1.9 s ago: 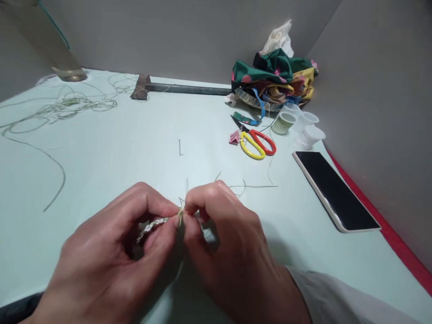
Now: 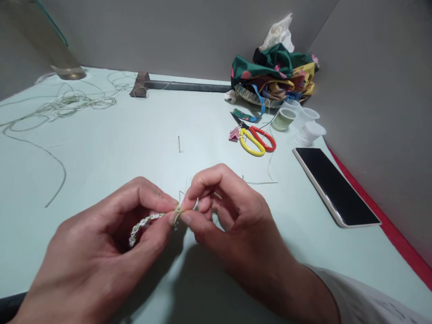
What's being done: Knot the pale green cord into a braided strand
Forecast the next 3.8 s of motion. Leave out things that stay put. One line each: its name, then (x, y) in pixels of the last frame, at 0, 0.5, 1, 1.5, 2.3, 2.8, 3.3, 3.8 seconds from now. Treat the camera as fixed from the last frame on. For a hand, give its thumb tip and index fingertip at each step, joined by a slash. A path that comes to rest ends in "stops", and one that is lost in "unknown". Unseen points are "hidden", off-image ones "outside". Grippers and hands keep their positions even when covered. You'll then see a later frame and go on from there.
pale green braided cord: (159, 216) (160, 216) (159, 217) (159, 218) (151, 210) (152, 195) (143, 189) (114, 211)
left hand: (168, 215)/(171, 219) (169, 218)/(173, 219) (166, 220)/(161, 222) (168, 217)/(165, 219) (167, 203)/(159, 221) (161, 192)/(151, 212) (147, 182)/(142, 204) (154, 193)/(143, 215)
right hand: (185, 215)/(194, 208) (184, 213)/(189, 202) (192, 214)/(187, 231) (195, 217)/(183, 219) (195, 213)/(187, 236) (235, 215)/(216, 233) (273, 264)/(262, 288) unknown

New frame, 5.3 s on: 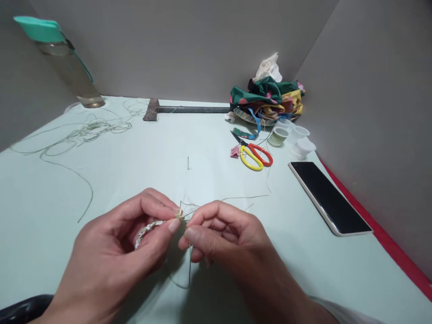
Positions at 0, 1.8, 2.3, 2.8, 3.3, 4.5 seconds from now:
right hand: (168, 227)/(190, 236) (172, 234)/(189, 217) (174, 231)/(182, 228) (175, 234)/(189, 220) (178, 241)/(190, 216) (180, 221)/(190, 209)

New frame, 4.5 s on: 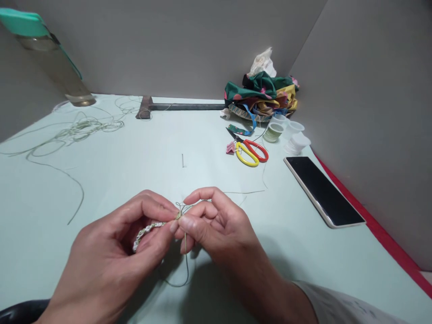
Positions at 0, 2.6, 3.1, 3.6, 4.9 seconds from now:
pale green braided cord: (161, 224) (169, 222) (169, 229) (173, 231) (177, 223)
left hand: (179, 217)/(178, 231) (180, 223)/(161, 237) (180, 224)/(160, 247) (186, 215)/(170, 239) (183, 215)/(170, 233)

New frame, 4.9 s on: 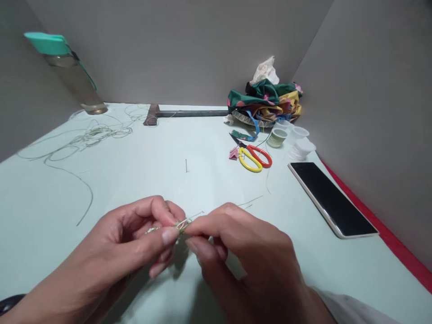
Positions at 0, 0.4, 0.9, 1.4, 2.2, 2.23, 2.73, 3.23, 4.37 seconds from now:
pale green braided cord: (178, 228) (176, 230) (175, 232) (170, 222) (173, 225) (173, 225) (175, 226) (174, 227) (182, 236)
left hand: (184, 219)/(171, 237) (180, 230)/(166, 249) (176, 226)/(161, 241) (176, 222)/(158, 240) (150, 193)/(166, 229) (146, 196)/(159, 232) (169, 193)/(185, 259) (159, 219)/(161, 252) (175, 235)/(169, 246)
right hand: (193, 236)/(180, 246) (193, 235)/(184, 251) (187, 245)/(175, 253) (199, 234)/(194, 238) (185, 229)/(179, 228) (184, 231)/(179, 228) (189, 239)/(193, 259) (194, 227)/(195, 244) (195, 219)/(192, 240)

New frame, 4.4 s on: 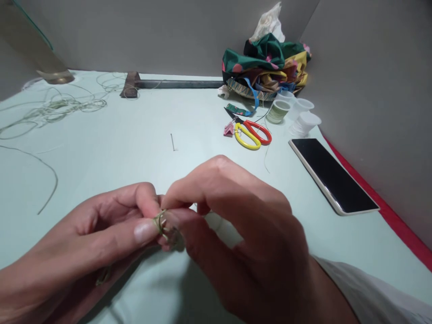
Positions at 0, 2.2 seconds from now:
pale green braided cord: (160, 222) (162, 207)
left hand: (154, 221)/(148, 234) (163, 195)/(160, 202)
right hand: (175, 201)/(171, 227) (157, 243)/(158, 265)

